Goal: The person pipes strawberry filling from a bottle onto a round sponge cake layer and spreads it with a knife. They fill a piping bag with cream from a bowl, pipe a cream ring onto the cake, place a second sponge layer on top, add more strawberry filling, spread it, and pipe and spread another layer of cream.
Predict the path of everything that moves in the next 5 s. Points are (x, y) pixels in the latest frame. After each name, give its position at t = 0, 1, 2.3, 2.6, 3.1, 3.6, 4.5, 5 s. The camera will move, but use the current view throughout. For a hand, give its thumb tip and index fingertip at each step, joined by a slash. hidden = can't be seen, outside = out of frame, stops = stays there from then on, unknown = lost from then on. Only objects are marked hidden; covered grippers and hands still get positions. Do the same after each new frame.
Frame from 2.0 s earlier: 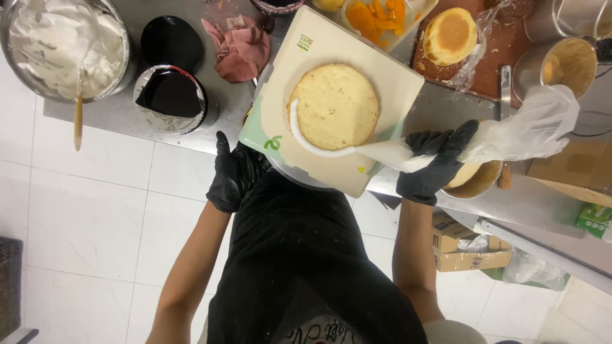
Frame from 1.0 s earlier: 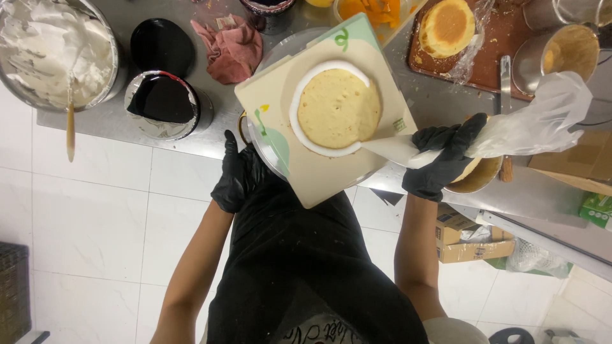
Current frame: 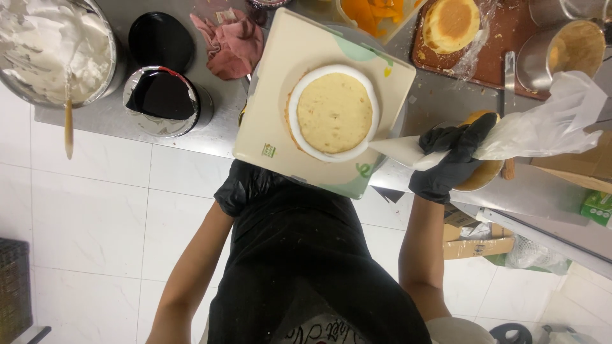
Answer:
clear piping bag of white cream: (483, 141) (489, 126) (486, 90) (541, 45) (496, 30) (506, 28) stops
square beige and green cake board: (325, 103) (317, 100) (315, 98) (326, 100) (325, 94) (325, 94) (333, 94) (331, 96)
round sponge layer with cream ring: (333, 112) (318, 111) (320, 101) (329, 103) (331, 97) (331, 97) (338, 96) (334, 101)
red strawberry filling bottle: hidden hidden outside outside outside outside outside (260, 4)
left hand: (267, 160)/(265, 137) (226, 135)/(268, 137) (254, 136)/(250, 115) (258, 135)/(254, 133) (235, 124)/(242, 116) outside (246, 8)/outside (258, 36)/outside
right hand: (480, 126)/(467, 122) (475, 112)/(488, 92) (479, 88)/(467, 73) (563, 18)/(536, 16) (475, 19)/(494, 26) (421, 91)/(424, 71) (389, 149)/(404, 119) (384, 158)/(402, 130)

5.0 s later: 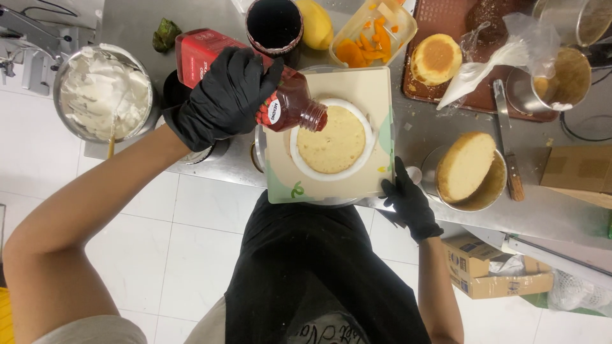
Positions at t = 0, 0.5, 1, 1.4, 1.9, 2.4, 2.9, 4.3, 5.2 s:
square beige and green cake board: (329, 135) (328, 134) (327, 134) (327, 134) (328, 134) (328, 131) (327, 131) (318, 145) (324, 143)
round sponge layer with cream ring: (331, 139) (330, 138) (330, 137) (330, 136) (331, 137) (331, 134) (330, 136) (319, 150) (325, 148)
red strawberry filling bottle: (249, 79) (255, 90) (264, 100) (263, 98) (265, 99) (265, 97) (276, 100) (196, 11) (222, 56)
palette knife with wooden handle: (507, 140) (507, 140) (507, 140) (507, 140) (507, 140) (507, 140) (507, 140) (507, 140) (450, 167)
left hand: (256, 95)/(275, 57) (254, 108)/(277, 61) (265, 113)/(285, 66) (262, 114)/(287, 68) (266, 113)/(288, 66) (267, 112)/(292, 72) (280, 142)/(284, 68) (216, 22)/(157, 1) (276, 193)/(270, 185)
right hand: (383, 188)/(398, 160) (382, 187)/(397, 159) (382, 187)/(396, 159) (381, 186)/(396, 159) (382, 186)/(397, 161) (380, 188)/(395, 161) (381, 189)/(395, 161) (528, 159)/(529, 152) (456, 195)/(449, 182)

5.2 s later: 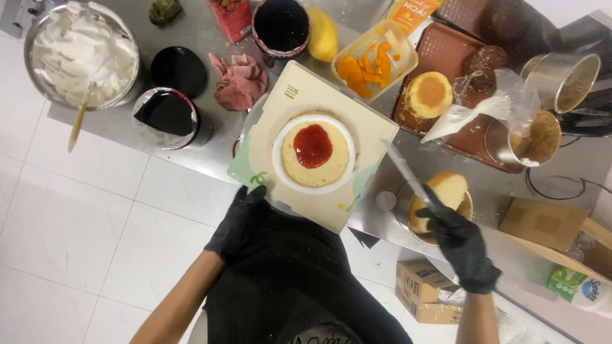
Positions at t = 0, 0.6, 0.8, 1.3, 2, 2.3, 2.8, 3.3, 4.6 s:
square beige and green cake board: (314, 147) (330, 143) (333, 146) (332, 146) (329, 149) (331, 147) (326, 147) (330, 146) (330, 140)
round sponge layer with cream ring: (314, 153) (333, 148) (336, 147) (335, 145) (336, 142) (337, 144) (340, 146) stops
palette knife with wooden handle: (430, 199) (363, 188) (376, 187) (383, 204) (359, 191) (368, 195) (386, 206) (380, 203) (366, 200)
left hand: (256, 188)/(251, 178) (268, 170)/(266, 164) (266, 163)/(266, 156) (265, 197)/(274, 183) (278, 191)/(282, 177) (246, 179)/(258, 165) (278, 195)/(280, 187) (277, 186)/(278, 176) (280, 180)/(281, 171)
right hand: (430, 227)/(426, 214) (367, 208)/(357, 181) (379, 207)/(374, 185) (382, 221)/(380, 200) (364, 210)/(354, 186) (372, 212)/(370, 205) (381, 220)/(384, 199) (376, 211)/(381, 218) (363, 225)/(359, 199)

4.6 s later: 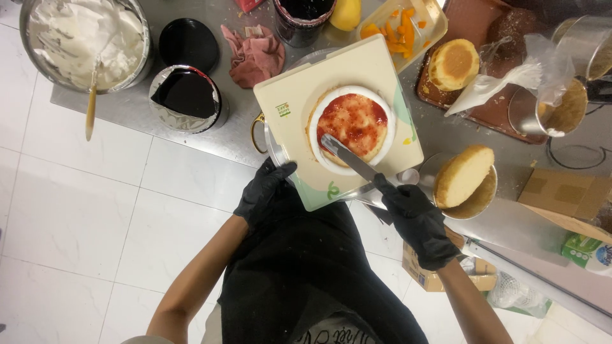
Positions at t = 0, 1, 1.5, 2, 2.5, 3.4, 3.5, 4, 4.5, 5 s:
palette knife with wooden handle: (384, 184) (395, 182) (375, 183) (378, 190) (376, 184) (378, 171) (375, 179) (374, 182) (378, 186) (378, 187)
left hand: (294, 166)/(293, 156) (288, 173)/(289, 157) (274, 161)/(281, 149) (256, 155)/(274, 154) (263, 161)/(278, 153) (281, 167)/(284, 153) (283, 171)/(286, 160) (294, 183)/(293, 181) (292, 180)/(292, 178) (278, 154)/(279, 152)
right hand: (382, 209)/(378, 184) (397, 194)/(401, 196) (375, 209)/(375, 184) (378, 211)/(377, 193) (380, 206)/(372, 178) (380, 187)/(371, 165) (374, 208)/(370, 175) (369, 194)/(372, 197) (376, 186)/(377, 212) (381, 207)/(371, 181)

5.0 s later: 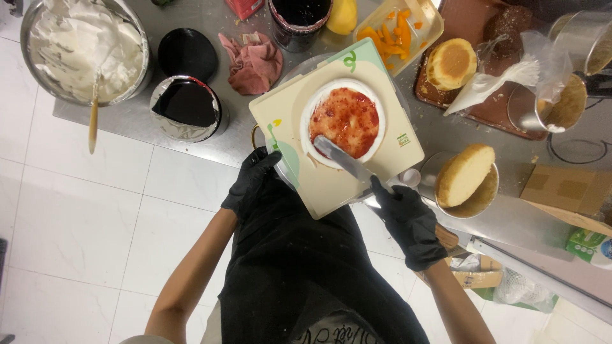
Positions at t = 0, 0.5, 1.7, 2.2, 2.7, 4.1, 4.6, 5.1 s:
clear piping bag of white cream: (502, 78) (502, 78) (502, 78) (502, 78) (502, 78) (502, 78) (511, 114) (391, 175)
square beige and green cake board: (337, 128) (338, 128) (351, 120) stops
round sponge layer with cream ring: (343, 123) (346, 122) (359, 113) stops
palette knife with wooden handle: (379, 185) (413, 180) (463, 244) (441, 217) (461, 229) (524, 168) hidden hidden
left hand: (278, 157)/(279, 154) (283, 160)/(286, 155) (414, 195)/(437, 161) (445, 173)/(455, 158) (438, 173)/(440, 152) (462, 207)/(470, 191) (394, 257)/(406, 225) (215, 316)/(248, 229)
right hand: (382, 205)/(371, 179) (413, 192)/(402, 170) (470, 252)/(459, 244) (423, 223)/(451, 210) (445, 236)/(463, 225) (517, 174)/(523, 165) (506, 85)/(498, 95) (366, 131)/(383, 121)

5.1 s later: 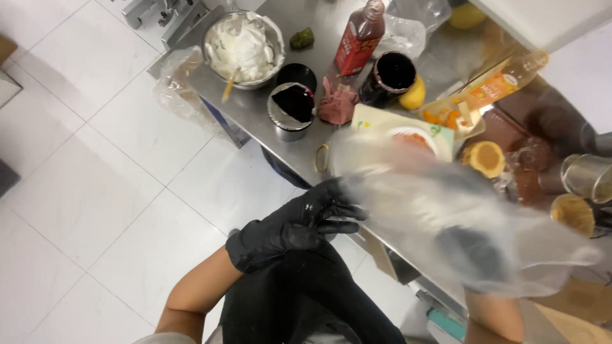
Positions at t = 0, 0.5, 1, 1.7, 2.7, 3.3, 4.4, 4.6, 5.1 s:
clear piping bag of white cream: (449, 210) (10, 167) (78, 144) (35, 61) (201, 59) (213, 57) outside outside (161, 23)
cream spatula with wooden handle: (232, 78) (232, 78) (232, 78) (232, 78) (286, 91) (276, 97) (226, 94) (242, 68) (215, 80)
left hand: (323, 231)/(353, 191) (91, 184)/(123, 180) (98, 160)/(112, 151) (126, 177)/(131, 145) (221, 72)/(236, 73) (233, 72)/(245, 73) (204, 27)/(220, 24) (209, 41)/(223, 37) (215, 80)/(221, 76)
right hand: (428, 180)/(445, 177) (176, 192)/(161, 153) (165, 128)/(160, 135) (165, 47)/(129, 59) (290, 110)/(293, 110) (273, 105)/(272, 112) (236, 123)/(239, 101) (249, 115)/(248, 64) (227, 106)/(228, 76)

